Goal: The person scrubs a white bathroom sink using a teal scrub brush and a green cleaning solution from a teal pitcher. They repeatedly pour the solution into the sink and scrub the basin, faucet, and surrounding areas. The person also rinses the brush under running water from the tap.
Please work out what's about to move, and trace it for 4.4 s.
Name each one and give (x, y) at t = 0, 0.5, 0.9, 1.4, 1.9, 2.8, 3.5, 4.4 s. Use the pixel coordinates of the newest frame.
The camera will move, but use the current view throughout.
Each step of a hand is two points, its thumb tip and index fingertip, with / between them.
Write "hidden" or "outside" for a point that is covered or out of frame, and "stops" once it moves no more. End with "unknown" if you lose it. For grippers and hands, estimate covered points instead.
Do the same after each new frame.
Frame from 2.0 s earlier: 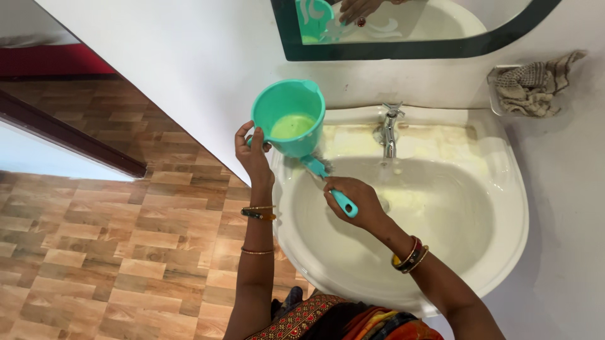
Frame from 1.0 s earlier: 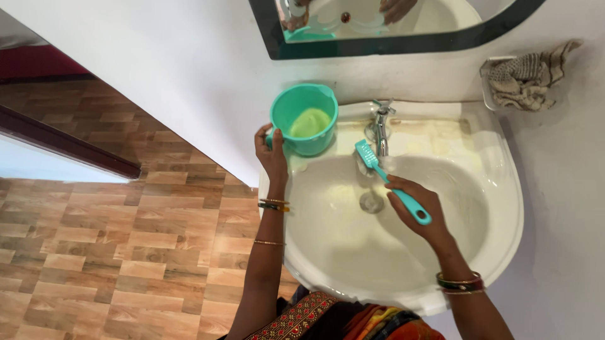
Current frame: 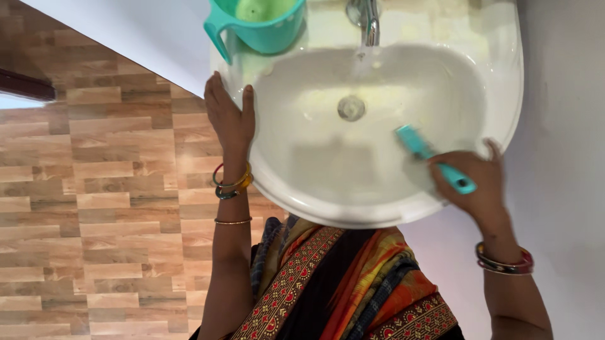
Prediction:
teal scrub brush: (435, 161) (426, 176) (420, 186) (353, 182) (368, 167) (378, 150) (397, 118) (412, 77)
left hand: (248, 89)/(215, 74) (251, 89)/(216, 73) (249, 90)/(212, 75) (248, 90)/(217, 75) (268, 109)/(259, 97) outside outside outside
right hand: (433, 170)/(433, 166) (424, 180)/(422, 176) (430, 177)/(417, 180) (361, 184)/(350, 179) (365, 178)/(365, 163) (376, 162)/(378, 152) (400, 113)/(395, 111) (435, 53)/(414, 72)

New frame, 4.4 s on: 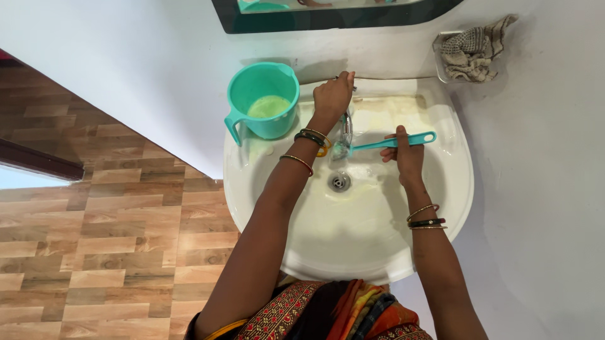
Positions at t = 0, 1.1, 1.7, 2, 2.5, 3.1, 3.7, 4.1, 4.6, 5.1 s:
teal scrub brush: (386, 144) (388, 137) (373, 142) (378, 137) (380, 134) (390, 133) (396, 131) (401, 130) (396, 135) (399, 139)
right hand: (401, 126)/(388, 140) (394, 134)/(389, 134) (372, 144)/(376, 138) (379, 138)/(382, 133) (382, 133)/(385, 129) (394, 129)/(396, 126) (401, 127)/(403, 124) (407, 127)/(409, 123) (406, 128)/(409, 130) (412, 131)/(414, 134)

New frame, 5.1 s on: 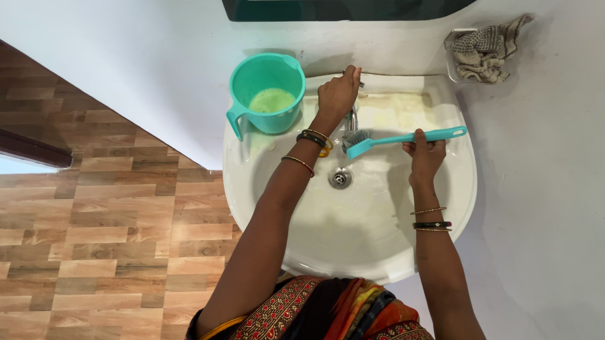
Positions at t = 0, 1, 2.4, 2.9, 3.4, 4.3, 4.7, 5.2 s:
teal scrub brush: (406, 138) (405, 138) (400, 138) (447, 129) (451, 140) (434, 130) (447, 131) (422, 129)
left hand: (359, 71)/(353, 76) (359, 70)/(352, 75) (361, 73)/(348, 80) (351, 83)/(351, 86) (344, 150)/(351, 135) (351, 156)/(356, 145) (350, 157)/(353, 140) (351, 159)/(352, 133)
right hand: (419, 130)/(421, 133) (418, 130)/(417, 134) (407, 128)/(410, 134) (448, 132)/(455, 134) (458, 133)/(481, 136) (430, 135)/(450, 126) (440, 135)/(463, 131) (415, 132)/(424, 129)

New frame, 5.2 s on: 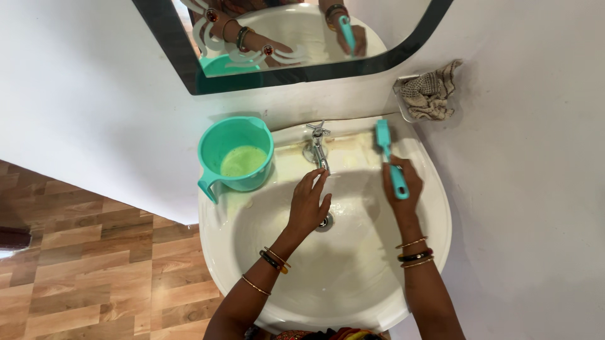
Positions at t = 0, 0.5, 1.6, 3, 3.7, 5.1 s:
teal scrub brush: (390, 161) (380, 163) (370, 167) (356, 174) (403, 165) (400, 171)
right hand: (384, 164)/(392, 160) (379, 164)/(382, 165) (368, 172)/(372, 169) (353, 175)/(357, 174) (397, 164)/(399, 163) (396, 171)/(403, 174)

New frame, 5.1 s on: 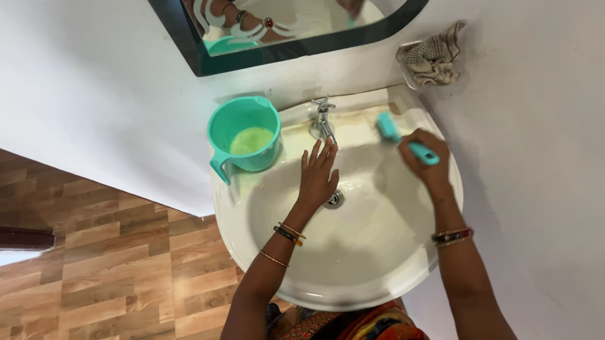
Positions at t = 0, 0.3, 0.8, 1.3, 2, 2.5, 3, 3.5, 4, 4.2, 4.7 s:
teal scrub brush: (406, 142) (383, 131) (393, 124) (389, 127) (379, 149) (383, 146) (398, 139) (374, 137) (368, 140) (358, 137) (358, 136)
right hand: (402, 142)/(410, 144) (381, 132)/(383, 129) (389, 124)/(396, 129) (388, 127)/(391, 129) (376, 149)/(386, 152) (383, 146)/(391, 148) (394, 135)/(403, 139) (370, 138)/(377, 138) (362, 139)/(370, 141) (353, 135)/(359, 136) (355, 135)/(359, 135)

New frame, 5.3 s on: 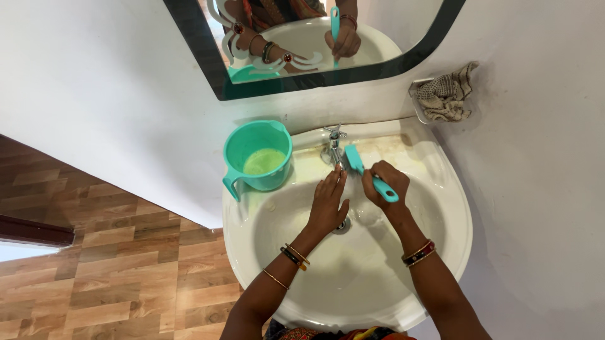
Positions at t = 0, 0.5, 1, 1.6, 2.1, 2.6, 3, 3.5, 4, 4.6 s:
teal scrub brush: (370, 176) (368, 179) (362, 173) (367, 170) (378, 174) (381, 169) (369, 178) (365, 169) stops
left hand: (348, 202)/(344, 171) (349, 203)/(345, 172) (350, 203)/(345, 171) (350, 204)/(343, 171) (352, 205)/(344, 172) (351, 205)/(345, 171) (351, 205)/(344, 171) (349, 196)/(344, 167) (391, 186)/(387, 161) (391, 181)/(382, 165)
right hand: (366, 171)/(371, 175) (363, 172)/(370, 179) (355, 170)/(362, 174) (359, 168)/(367, 172) (371, 168)/(379, 174) (371, 164)/(380, 169) (360, 173)/(368, 178) (356, 172)/(364, 172) (361, 171)/(363, 165) (364, 179)/(363, 173)

